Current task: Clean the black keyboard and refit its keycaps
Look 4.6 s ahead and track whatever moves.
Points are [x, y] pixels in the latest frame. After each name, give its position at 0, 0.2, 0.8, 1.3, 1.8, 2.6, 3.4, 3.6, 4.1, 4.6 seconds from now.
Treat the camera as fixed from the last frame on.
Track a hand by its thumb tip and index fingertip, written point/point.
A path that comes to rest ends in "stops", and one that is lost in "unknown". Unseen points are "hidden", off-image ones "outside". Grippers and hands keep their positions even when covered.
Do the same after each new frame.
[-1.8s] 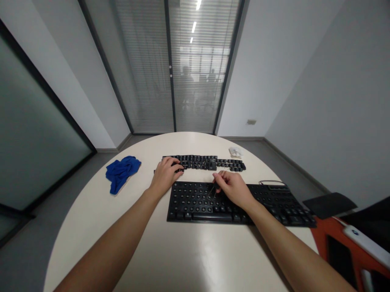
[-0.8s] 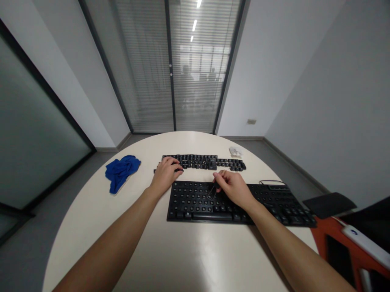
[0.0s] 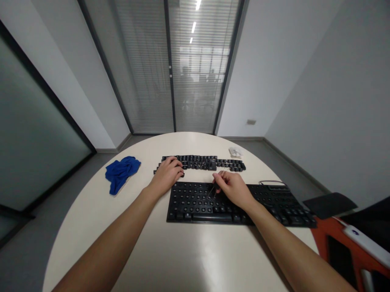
black keyboard: [238, 204] [238, 204] [238, 204] [238, 204] [238, 203] [227, 204] stops
wire keycap puller: [215, 185] [215, 185] [215, 185] [216, 185] [220, 195] [213, 199] [210, 198] [210, 197] [209, 196] [210, 191]
left hand: [183, 173]/[184, 175] [183, 173]/[184, 174] [182, 172]/[184, 171] [186, 169]/[187, 169] [211, 221]/[216, 194] [202, 216]/[205, 198] [206, 214]/[204, 209] [206, 215]/[204, 208] [203, 212]/[203, 205] [202, 208]/[203, 200]
right hand: [213, 174]/[214, 185] [213, 174]/[214, 184] [213, 174]/[215, 185] [215, 173]/[216, 185] [212, 191]/[218, 199] [205, 200]/[207, 204] [204, 195]/[214, 206] [204, 191]/[213, 204] [203, 191]/[210, 202] [204, 183]/[211, 194]

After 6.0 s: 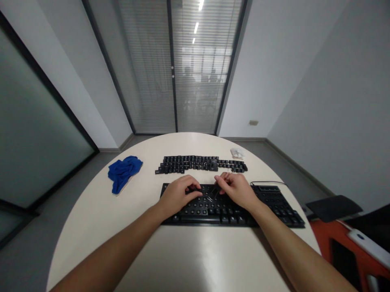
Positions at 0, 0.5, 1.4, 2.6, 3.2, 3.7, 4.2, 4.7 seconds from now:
wire keycap puller: [218, 186] [217, 188] [215, 188] [215, 200] [212, 199] stops
black keycap: [199, 191] [190, 168] [186, 171] stops
left hand: [201, 193]/[199, 191] [191, 169]/[191, 167] [189, 173]/[189, 171] [203, 224]/[204, 199] [201, 225]/[203, 202] [207, 219]/[205, 210] [207, 214]/[206, 211] [208, 215]/[208, 211]
right hand: [215, 177]/[219, 189] [213, 180]/[217, 191] [212, 180]/[219, 193] [209, 194]/[215, 203] [206, 194]/[211, 205] [205, 194]/[210, 203] [205, 193]/[209, 203] [207, 189]/[210, 198]

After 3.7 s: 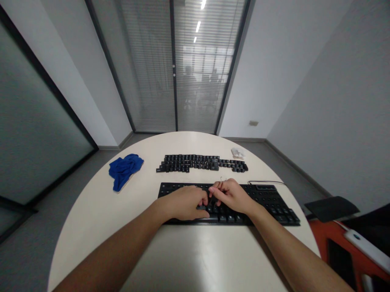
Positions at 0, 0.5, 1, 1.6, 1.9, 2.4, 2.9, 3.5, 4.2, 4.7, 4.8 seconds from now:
wire keycap puller: [214, 197] [214, 197] [215, 195] [216, 187] stops
black keycap: hidden hidden [210, 208] [208, 197] [206, 196] [208, 196] [209, 195] [198, 177] [195, 178] [196, 170] [196, 171]
left hand: [208, 217]/[206, 208] [208, 213]/[208, 209] [210, 213]/[209, 209] [207, 202]/[210, 196] [206, 203]/[208, 192] [207, 199]/[208, 197] [209, 195]/[211, 196] [198, 177]/[198, 177] [194, 178]/[195, 178] [198, 174]/[197, 172] [197, 173]/[197, 171]
right hand: [207, 192]/[212, 201] [207, 192]/[211, 201] [209, 188]/[211, 197] [212, 180]/[213, 189] [211, 180]/[212, 187] [212, 177]/[216, 189] stops

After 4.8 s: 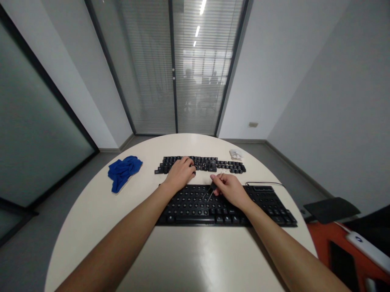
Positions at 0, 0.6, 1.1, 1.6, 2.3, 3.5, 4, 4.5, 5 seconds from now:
wire keycap puller: [214, 187] [213, 186] [213, 186] [214, 185] [213, 194] [212, 198] [213, 194] [214, 190] [213, 188]
black keycap: hidden hidden hidden hidden hidden hidden [209, 207] [210, 204] [207, 195]
left hand: [195, 174]/[194, 173] [191, 172]/[192, 170] [191, 172]/[191, 171] [197, 177]/[195, 178] [197, 197]/[202, 186] [206, 213]/[206, 204] [209, 213]/[208, 205] [209, 210]/[209, 205] [206, 199]/[208, 194]
right hand: [209, 176]/[214, 188] [209, 176]/[215, 189] [210, 176]/[215, 189] [211, 176]/[215, 188] [208, 185]/[211, 194] [206, 191]/[213, 199] [207, 188]/[214, 193] [208, 182]/[216, 190] [209, 182]/[213, 188]

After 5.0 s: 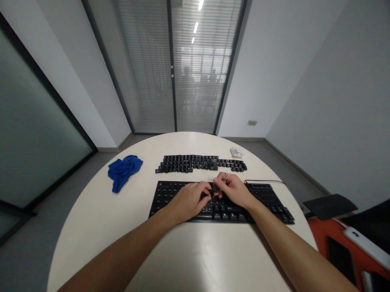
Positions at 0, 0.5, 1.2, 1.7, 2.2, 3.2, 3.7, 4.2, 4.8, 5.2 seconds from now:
wire keycap puller: [216, 187] [217, 188] [220, 188] [225, 183] [226, 182] [227, 182] [226, 182] stops
black keycap: [210, 194] [209, 193] [205, 195] [209, 196] [210, 198] [209, 196] [205, 188] [198, 170] stops
left hand: [209, 198]/[211, 193] [206, 196]/[210, 193] [204, 193]/[208, 192] [204, 197]/[211, 194] [211, 203]/[212, 198] [208, 199]/[214, 195] [205, 190]/[208, 187] [197, 172]/[200, 170] stops
right hand: [212, 181]/[216, 187] [214, 181]/[217, 188] [216, 180]/[220, 190] [225, 172]/[227, 184] [227, 170]/[228, 181] [227, 171]/[229, 182] [227, 171]/[228, 182] [224, 173]/[227, 185] stops

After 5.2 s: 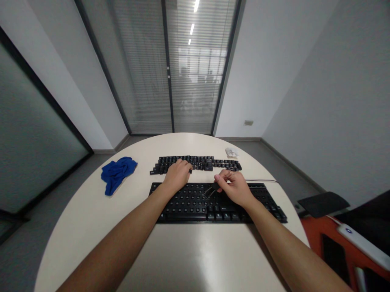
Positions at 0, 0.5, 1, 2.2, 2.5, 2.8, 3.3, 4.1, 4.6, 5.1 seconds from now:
black keyboard: [214, 203] [214, 203] [214, 202] [206, 202] stops
wire keycap puller: [216, 185] [217, 187] [216, 193] [208, 195] [208, 194] [209, 191] stops
black keycap: hidden hidden hidden [203, 207] [203, 205] [202, 199] [197, 187] stops
left hand: [189, 173]/[192, 172] [190, 173]/[191, 171] [202, 191]/[205, 188] [201, 215]/[202, 205] [204, 210]/[203, 206] [202, 204]/[204, 201] [195, 189]/[200, 186] [199, 189]/[197, 194] [198, 192]/[202, 188] [197, 192]/[202, 190]
right hand: [214, 175]/[218, 187] [214, 178]/[220, 191] [210, 185]/[221, 197] [203, 188]/[207, 197] [203, 187]/[210, 198] [205, 185]/[210, 198] [206, 183]/[207, 187] [206, 184]/[206, 184] [208, 183]/[206, 185] [205, 189]/[203, 188]

